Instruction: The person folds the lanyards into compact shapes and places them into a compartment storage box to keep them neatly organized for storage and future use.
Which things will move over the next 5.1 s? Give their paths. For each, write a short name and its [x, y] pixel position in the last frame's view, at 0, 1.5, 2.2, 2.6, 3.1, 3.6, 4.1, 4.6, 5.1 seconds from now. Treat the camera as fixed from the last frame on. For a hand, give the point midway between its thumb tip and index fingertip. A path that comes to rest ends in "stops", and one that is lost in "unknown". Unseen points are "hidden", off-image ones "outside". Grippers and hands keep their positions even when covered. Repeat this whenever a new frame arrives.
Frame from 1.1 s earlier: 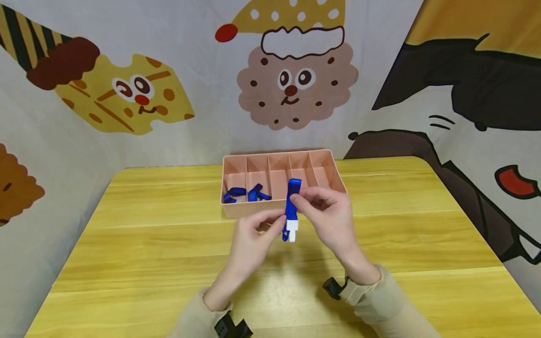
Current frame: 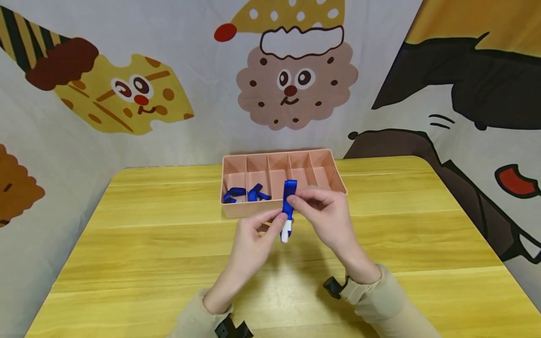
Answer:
blue lanyard with white clip: [288, 209] [287, 210] [285, 209] [284, 209] [282, 208] [286, 208] [281, 216] stops
left hand: [289, 215] [287, 217] [285, 214] [284, 213] [282, 214] [284, 213] [280, 213] [278, 211] [276, 209]
right hand: [291, 200] [292, 202] [288, 203] [288, 201] [287, 200] [292, 198] [290, 202] [284, 206] [284, 212]

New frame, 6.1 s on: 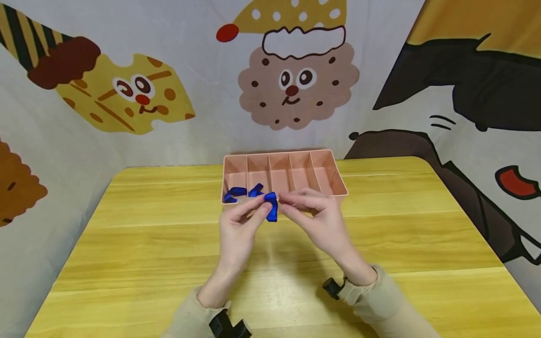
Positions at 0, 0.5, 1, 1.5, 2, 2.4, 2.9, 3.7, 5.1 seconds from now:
blue lanyard with white clip: [271, 207] [273, 209] [273, 209] [276, 207] [277, 207] [286, 200] [298, 191] [294, 186] [281, 186]
left hand: [269, 202] [271, 205] [271, 205] [273, 206] [273, 206] [241, 186] [220, 185] [224, 190] [223, 190]
right hand: [282, 203] [280, 208] [278, 210] [281, 207] [282, 206] [291, 200] [304, 191] [299, 185] [280, 185]

